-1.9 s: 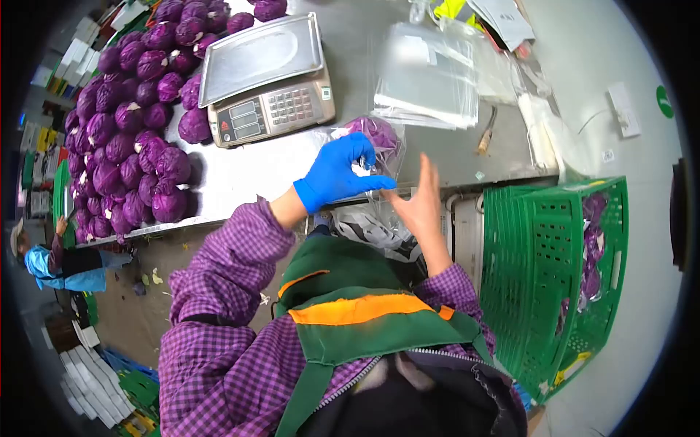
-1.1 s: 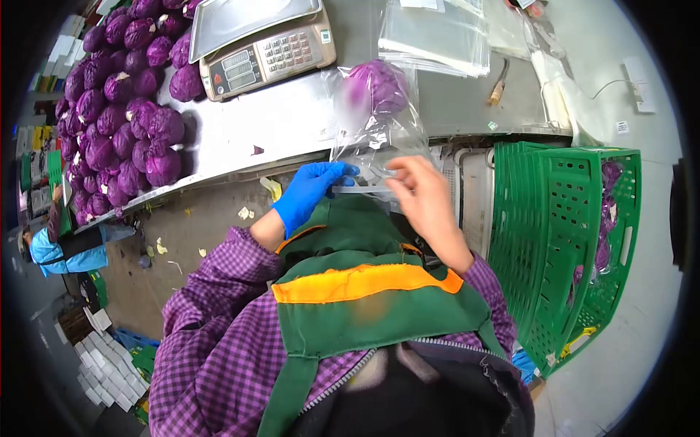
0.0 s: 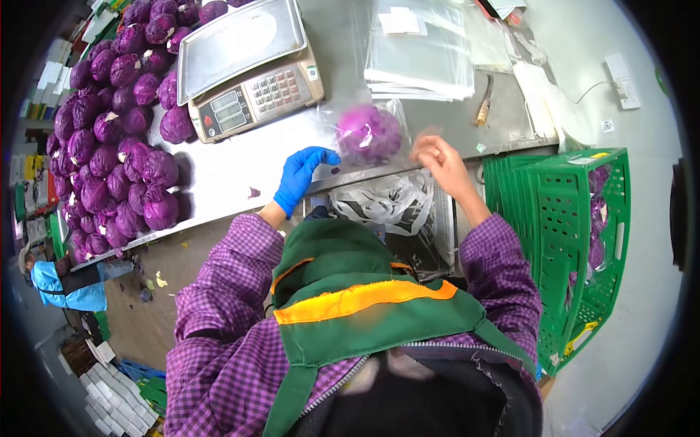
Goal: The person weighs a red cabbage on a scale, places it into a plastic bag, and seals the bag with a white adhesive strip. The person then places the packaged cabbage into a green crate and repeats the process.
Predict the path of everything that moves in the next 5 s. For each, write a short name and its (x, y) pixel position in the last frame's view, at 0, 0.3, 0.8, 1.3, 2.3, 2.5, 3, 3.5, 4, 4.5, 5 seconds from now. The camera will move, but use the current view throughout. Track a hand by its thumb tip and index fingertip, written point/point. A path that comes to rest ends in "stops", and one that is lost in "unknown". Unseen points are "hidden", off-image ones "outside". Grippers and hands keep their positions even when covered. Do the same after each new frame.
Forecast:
red cabbage in clear bag: (367, 134) (362, 133) (384, 142) (517, 145) (611, 290) hidden hidden hidden hidden hidden hidden
red cabbage: hidden hidden hidden hidden hidden hidden (108, 158) (108, 158) (79, 145) (203, 89) (364, 116)
clear plastic bag with label: hidden hidden hidden hidden (406, 98) (392, 153) (196, 172) (88, 185) (79, 172) (149, 87) (369, 141)
white adhesive backing strip: hidden hidden hidden hidden hidden hidden hidden hidden (72, 128) (147, 40) (277, 149)
left hand: (321, 155)/(331, 156) (325, 145)/(325, 143) (371, 176)/(376, 120) (478, 146)/(469, 142) (410, 73)/(409, 74) (414, 120)/(414, 122) (164, 181)/(170, 165) (68, 193)/(65, 190) (66, 169)/(68, 159) (134, 91)/(144, 76) (340, 136)/(352, 130)
right hand: (420, 159)/(416, 148) (408, 116)/(402, 122) (390, 123)/(397, 127) (515, 176)/(505, 151) (591, 217)/(602, 201) (436, 146)/(424, 127) (191, 109)/(189, 115) (83, 140)/(91, 145) (72, 129)/(76, 126) (150, 41)/(153, 39) (394, 187)/(391, 147)

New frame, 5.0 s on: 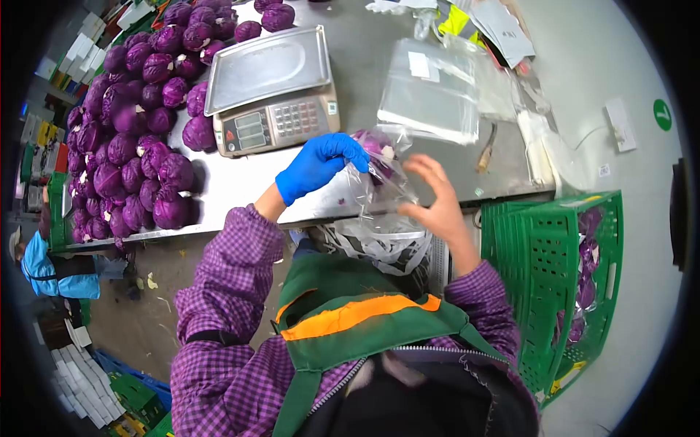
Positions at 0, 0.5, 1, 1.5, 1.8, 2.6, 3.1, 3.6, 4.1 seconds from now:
red cabbage: (374, 153) (361, 164) (361, 164) (361, 167) (361, 166) (357, 168) (360, 180) (355, 164) (590, 356)
clear plastic bag with label: (377, 175) (378, 209) (374, 205) (373, 209) (368, 208) (355, 167) (359, 174) (370, 164) (596, 349)
white adhesive backing strip: (297, 170) (375, 263) (410, 260) (412, 267) (433, 299) hidden hidden hidden hidden
left hand: (352, 168)/(363, 163) (341, 229)/(347, 231) (341, 245)/(351, 247) (342, 243)/(350, 251) (337, 261)/(347, 251) (319, 195)/(327, 184) (325, 164)/(321, 160) (354, 153)/(360, 146) (427, 132)/(423, 120)
right hand: (395, 217)/(395, 182) (425, 244)/(421, 216) (352, 262)/(352, 253) (354, 272)/(358, 266) (448, 342)/(449, 334) (391, 142)/(385, 145) (392, 154)/(397, 147) (405, 153)/(390, 154) (608, 370)/(605, 353)

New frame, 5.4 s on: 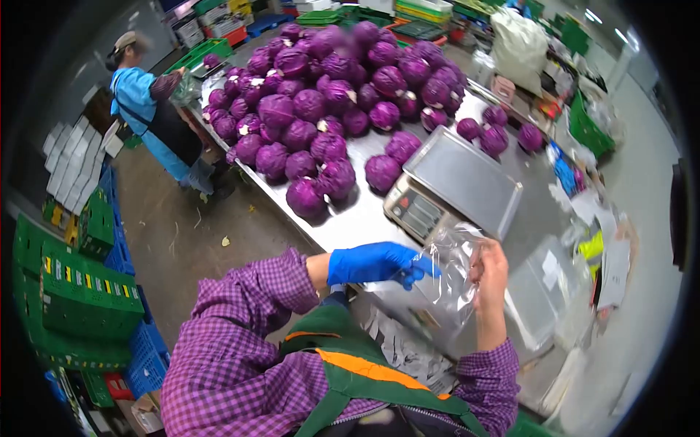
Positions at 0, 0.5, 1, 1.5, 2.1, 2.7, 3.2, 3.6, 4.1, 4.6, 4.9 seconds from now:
red cabbage: (310, 105) (310, 105) (312, 89) (392, 140) (479, 282) (458, 304) (446, 300) (450, 305) (451, 307) (451, 319) (451, 317)
clear plastic bag with label: (446, 279) (291, 122) (273, 89) (337, 133) (487, 290) (452, 339) (424, 338) (433, 345) (435, 347) stops
white adhesive backing strip: hidden hidden hidden (374, 59) (523, 339) (441, 369) (393, 378) (427, 401) (431, 400) (411, 399) (427, 400)
left hand: (415, 270)/(432, 272) (277, 69)/(275, 66) (274, 62)/(276, 60) (339, 83)/(344, 79) (500, 259)/(507, 259) (454, 335)/(455, 342) (384, 335)/(384, 340) (383, 350)/(390, 354) (388, 349)/(390, 355) (391, 357)/(391, 364) (387, 355)/(388, 361)
right hand: (485, 247)/(479, 243) (318, 74)/(315, 80) (306, 48)/(311, 46) (394, 76)/(394, 73) (521, 323)/(522, 313) (457, 365)/(490, 352) (433, 396)/(443, 390) (379, 367)/(386, 363) (384, 371)/(391, 369) (396, 412)/(402, 411) (380, 380)/(386, 378)

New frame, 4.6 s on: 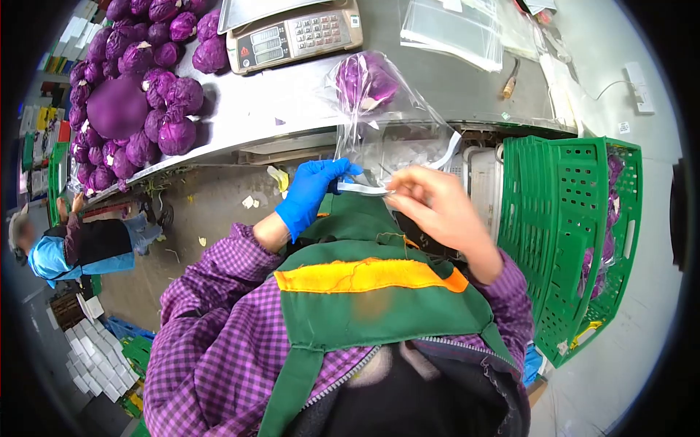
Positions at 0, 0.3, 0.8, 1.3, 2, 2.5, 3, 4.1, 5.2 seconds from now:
red cabbage: (366, 83) (367, 82) (364, 76) (362, 69) (353, 69) (441, 72) (602, 325) hidden hidden
clear plastic bag with label: (383, 123) (381, 123) (376, 116) (363, 76) (354, 78) (425, 79) (602, 326) hidden hidden
clear plastic bag with label: hidden hidden hidden hidden hidden (461, 24) (461, 24) (434, 27) (301, 2)
white adhesive backing strip: (399, 182) (425, 173) (462, 220) (429, 173) hidden hidden hidden hidden hidden
left hand: (342, 164)/(354, 172) (339, 167)/(350, 171) (321, 170)/(307, 108) (321, 92)/(335, 95) (337, 73)/(329, 42) (405, 38)/(419, 52) (452, 103)/(451, 101) (422, 22)/(419, 24) outside
right hand: (391, 208)/(397, 202) (352, 193)/(357, 186) (493, 217)/(496, 204) (407, 70)/(400, 71) (395, 66)/(395, 53) (469, 86)/(449, 75) (595, 344)/(610, 336) (463, 42)/(466, 31) outside

